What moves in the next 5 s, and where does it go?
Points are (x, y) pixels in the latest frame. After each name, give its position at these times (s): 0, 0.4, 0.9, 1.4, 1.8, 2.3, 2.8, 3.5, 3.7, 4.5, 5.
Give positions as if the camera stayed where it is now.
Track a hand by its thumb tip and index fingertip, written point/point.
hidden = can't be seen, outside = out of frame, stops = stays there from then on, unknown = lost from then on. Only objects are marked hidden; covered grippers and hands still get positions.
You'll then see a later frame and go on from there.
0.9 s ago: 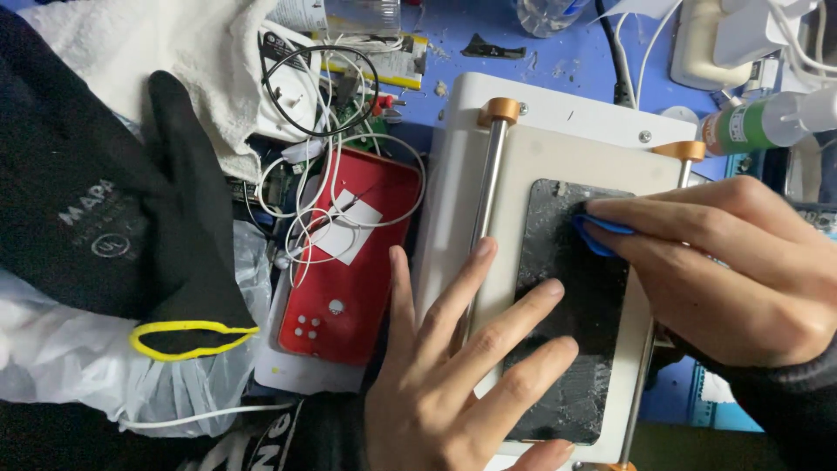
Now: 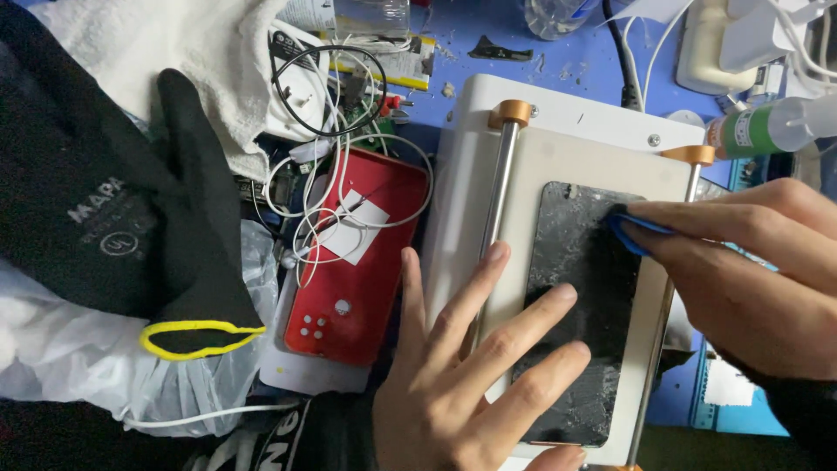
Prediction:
small blue cloth: (632, 232) (622, 230) (596, 236) (648, 227) (628, 242) (637, 239) (614, 256) (621, 258) (621, 256) (672, 247) (658, 240)
right hand: (659, 256)/(641, 239) (641, 245)/(632, 234) (633, 251)/(611, 230) (662, 230)/(661, 226) (655, 249)/(652, 245) (654, 250)/(663, 254) (654, 268)/(630, 247) (672, 268)/(638, 246) (660, 258)/(649, 252) (687, 262)/(689, 264) (675, 254)/(660, 244)

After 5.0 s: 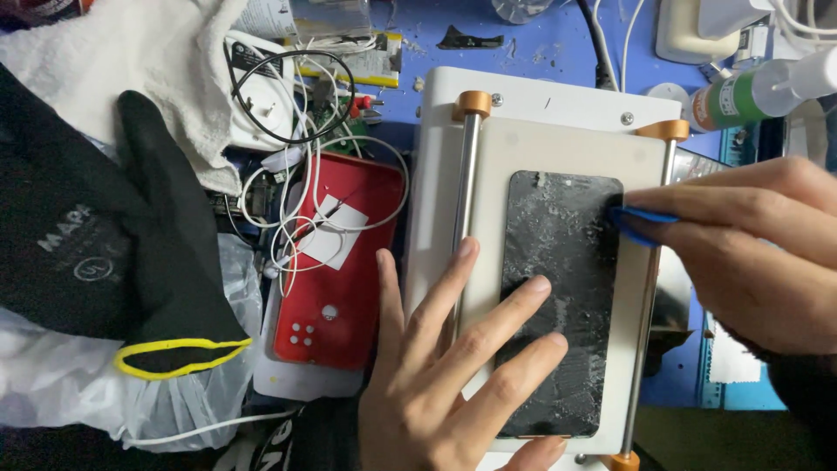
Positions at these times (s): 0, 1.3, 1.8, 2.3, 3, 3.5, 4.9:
small blue cloth: (637, 224) (613, 255) (669, 257) (592, 245) (611, 249) (625, 252) (609, 243)
left hand: (573, 435)/(552, 346) (573, 434)/(551, 348) (574, 433)/(555, 351) (574, 443)/(550, 363) (570, 449)/(550, 366) (570, 450)/(553, 364) (569, 450)/(559, 383)
right hand: (655, 237)/(638, 227) (639, 263)/(633, 257) (678, 270)/(652, 242) (649, 278)/(592, 235) (661, 267)/(614, 241) (669, 265)/(630, 245) (656, 270)/(618, 239)

